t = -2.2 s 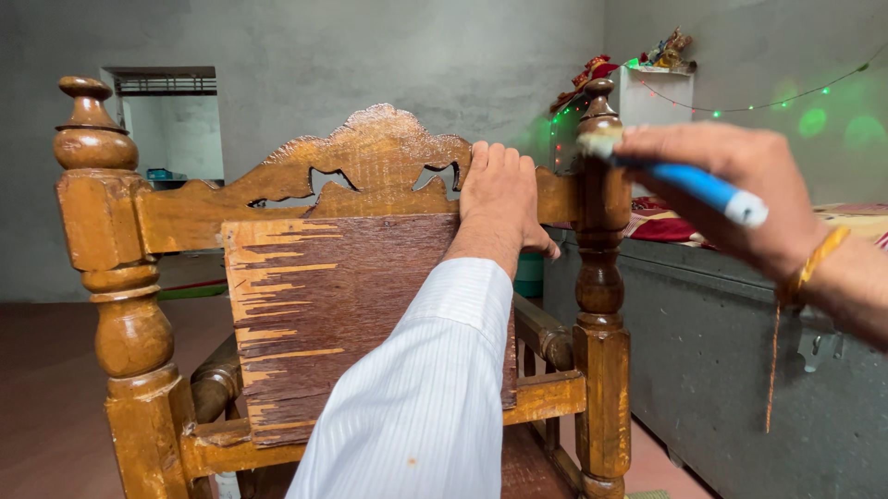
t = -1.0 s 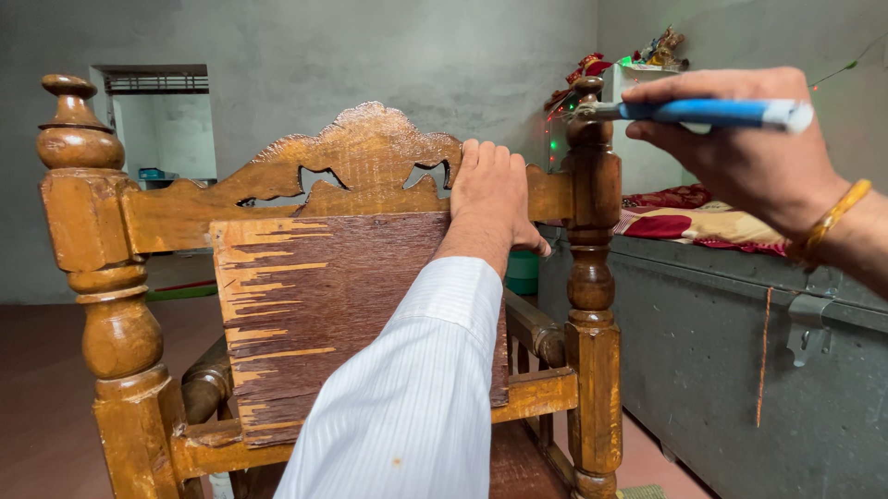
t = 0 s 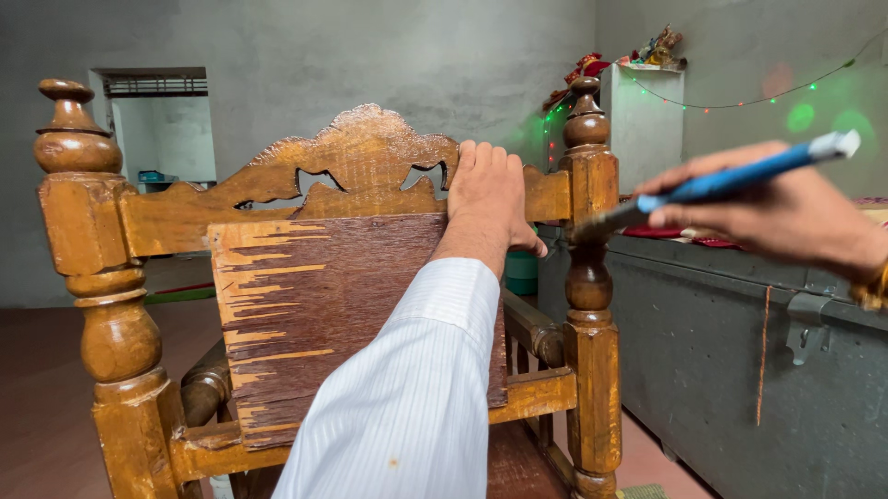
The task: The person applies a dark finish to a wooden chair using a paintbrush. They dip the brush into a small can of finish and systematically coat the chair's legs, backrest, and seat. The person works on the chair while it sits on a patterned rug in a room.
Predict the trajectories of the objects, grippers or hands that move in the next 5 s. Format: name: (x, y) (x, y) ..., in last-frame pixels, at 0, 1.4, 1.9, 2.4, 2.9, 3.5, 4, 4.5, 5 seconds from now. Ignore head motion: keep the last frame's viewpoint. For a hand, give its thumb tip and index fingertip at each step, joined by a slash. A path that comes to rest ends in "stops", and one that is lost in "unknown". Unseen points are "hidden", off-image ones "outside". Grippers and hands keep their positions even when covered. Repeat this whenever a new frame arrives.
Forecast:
blue-handled paintbrush: (708, 189) (726, 188) (734, 150) (737, 259) (758, 193) (719, 355) (716, 338) (707, 393) (707, 445)
left hand: (542, 260)/(501, 176) (544, 258)/(500, 171) (544, 260)/(499, 173) (543, 258)/(499, 173) (543, 257)/(498, 171) (546, 255)/(530, 152) (534, 350)/(492, 337) (543, 341)/(490, 334) (546, 345)/(488, 342)
right hand: (665, 221)/(650, 199) (672, 220)/(654, 199) (678, 162)/(673, 133) (686, 291)/(663, 258) (702, 225)/(685, 191) (684, 360)/(653, 317) (666, 358)/(648, 324) (661, 388)/(649, 350) (657, 440)/(645, 399)

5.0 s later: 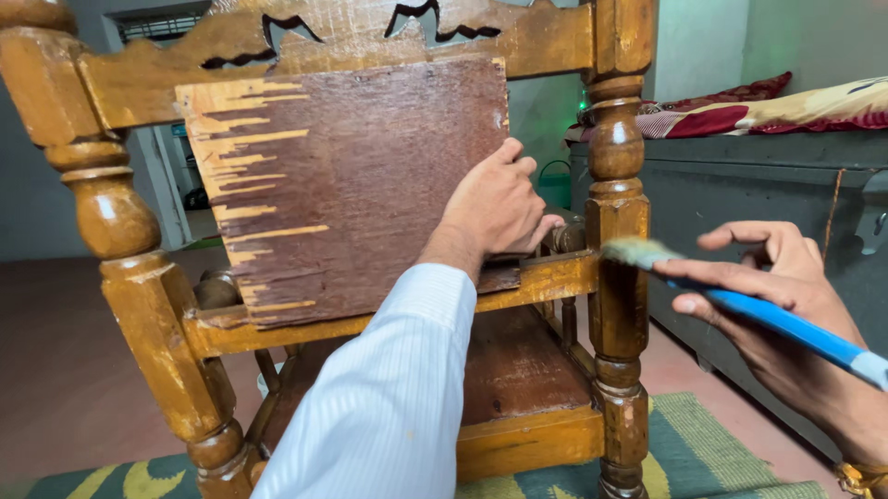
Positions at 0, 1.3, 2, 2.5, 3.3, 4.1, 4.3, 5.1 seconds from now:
blue-handled paintbrush: (742, 305) (692, 192) (700, 304) (762, 177) (710, 189) (751, 138) (695, 205) (692, 211)
left hand: (559, 222)/(495, 225) (532, 261)/(507, 222) (523, 284)/(499, 225) (513, 287)/(504, 222) stops
right hand: (682, 305)/(670, 262) (684, 223)/(656, 179) (695, 329)/(681, 295) (732, 223)/(711, 178) (675, 226)/(655, 180) (707, 177)/(688, 144) (681, 229)/(656, 183) (666, 238)/(651, 197)

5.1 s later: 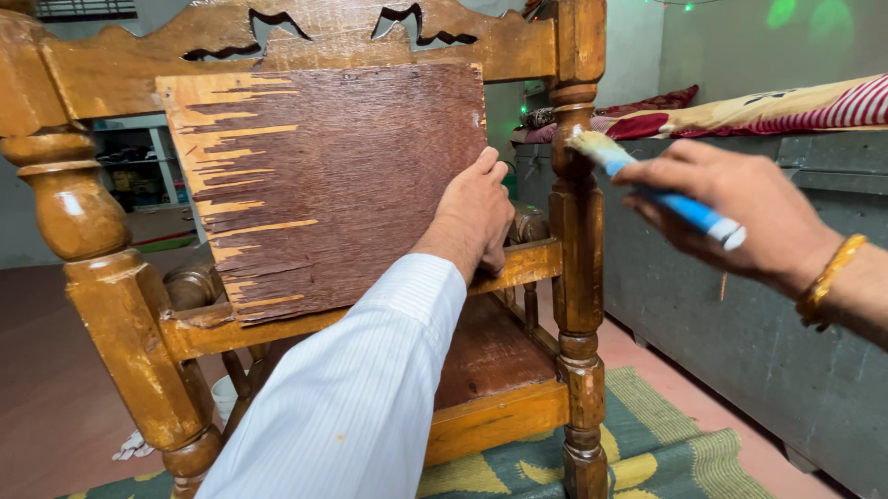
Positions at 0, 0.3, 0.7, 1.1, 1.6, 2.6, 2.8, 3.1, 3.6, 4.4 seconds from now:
blue-handled paintbrush: (655, 187) (627, 271) (648, 234) (639, 238) (650, 242) (665, 171) (659, 182) (661, 264) (682, 190) (680, 272)
left hand: (492, 273)/(479, 219) (493, 269)/(481, 217) (494, 269)/(482, 218) (497, 271)/(482, 220) (501, 268)/(485, 216) (501, 267)/(487, 214) (502, 269)/(486, 215) (505, 268)/(488, 215) (504, 269)/(487, 216) (519, 287)/(507, 240)
right hand: (635, 211)/(621, 177) (646, 284)/(590, 254) (629, 252)/(612, 221) (654, 254)/(620, 220) (634, 261)/(625, 236) (640, 200)/(629, 167) (641, 212)/(625, 179) (645, 286)/(630, 251) (656, 224)/(642, 191) (664, 290)/(642, 262)

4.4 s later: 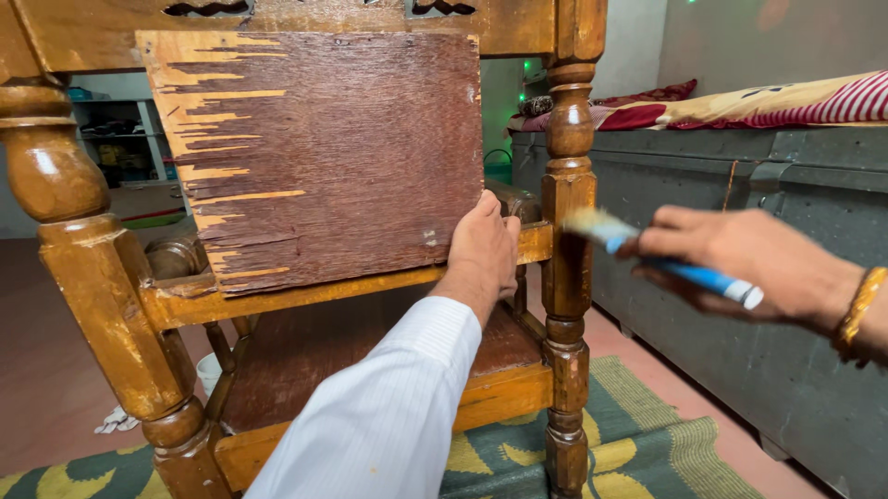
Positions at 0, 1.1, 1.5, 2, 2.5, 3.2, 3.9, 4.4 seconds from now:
blue-handled paintbrush: (662, 258) (653, 246) (648, 294) (627, 309) (633, 266) (608, 268) (578, 214) (580, 242)
left hand: (506, 272)/(496, 225) (506, 277)/(497, 249) (518, 274)/(498, 248) (533, 293)/(495, 232) (508, 297)/(496, 237) (500, 283)/(496, 228) (502, 256)/(504, 201) (496, 262)/(446, 211)
right hand: (646, 275)/(625, 248) (643, 267)/(619, 232) (649, 311)/(617, 277) (644, 323)/(589, 296) (632, 300)/(601, 263) (679, 343)/(580, 256) (591, 256)/(592, 224) (592, 266)/(591, 243)

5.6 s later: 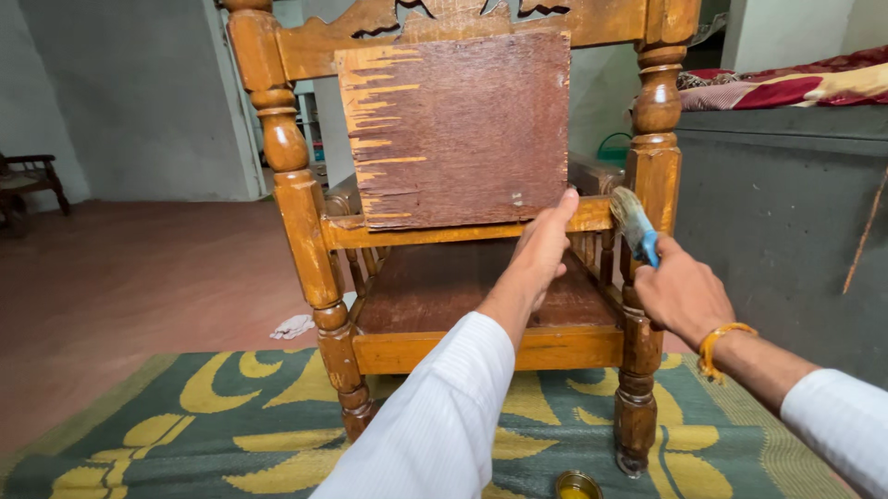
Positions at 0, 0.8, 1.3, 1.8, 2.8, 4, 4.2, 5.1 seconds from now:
blue-handled paintbrush: (642, 236) (668, 250) (585, 257) (659, 229) (647, 219) (592, 265) (621, 293) (667, 417)
left hand: (570, 195)/(565, 211) (522, 224)/(484, 197) (531, 227)/(492, 196) (528, 230)/(490, 200) (529, 230)/(488, 201) (535, 238)/(501, 214) (549, 249)/(522, 232) (581, 343)/(556, 327)
right hand: (647, 269)/(653, 250) (670, 277)/(680, 260) (588, 275)/(600, 237) (659, 258)/(671, 240) (653, 253)/(663, 234) (600, 286)/(610, 255) (633, 314)/(639, 287) (634, 412)/(636, 413)

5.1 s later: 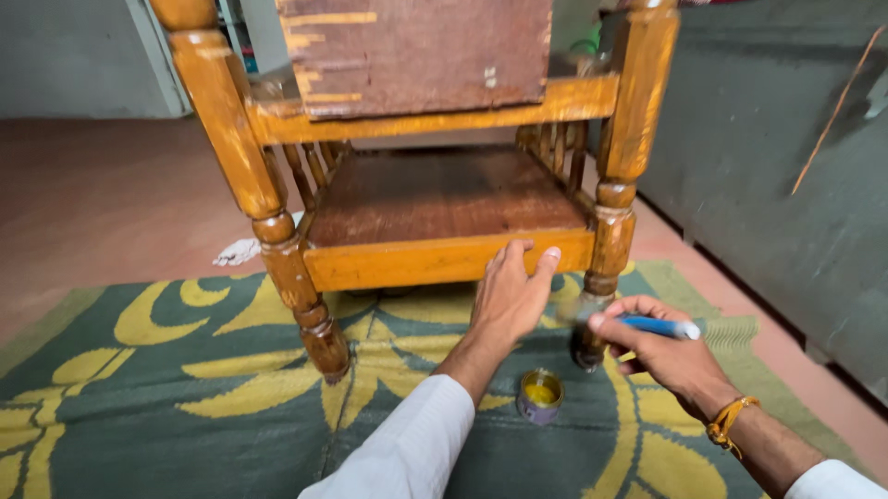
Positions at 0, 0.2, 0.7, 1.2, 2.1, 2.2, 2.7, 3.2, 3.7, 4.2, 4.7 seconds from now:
blue-handled paintbrush: (635, 322) (617, 336) (622, 362) (608, 376) (593, 385) (591, 386) (598, 379) (589, 389) stops
left hand: (555, 252)/(526, 241) (536, 295)/(512, 279) (522, 312)/(499, 297) (545, 341)/(521, 320) (544, 354)/(522, 330) (541, 352)/(520, 329) (540, 347)/(518, 325) (535, 344)/(512, 322) (531, 345)/(512, 328) (523, 339)/(518, 338) (527, 346)/(519, 347)
right hand: (604, 319)/(605, 321) (605, 333)/(607, 332) (602, 360)/(603, 360) (595, 377)/(598, 379) (580, 391)/(582, 390) (582, 392)/(584, 389) (583, 384)/(586, 382) (577, 394)/(579, 391) (576, 394)/(578, 388) (576, 385)/(579, 383) (583, 388)/(587, 386)

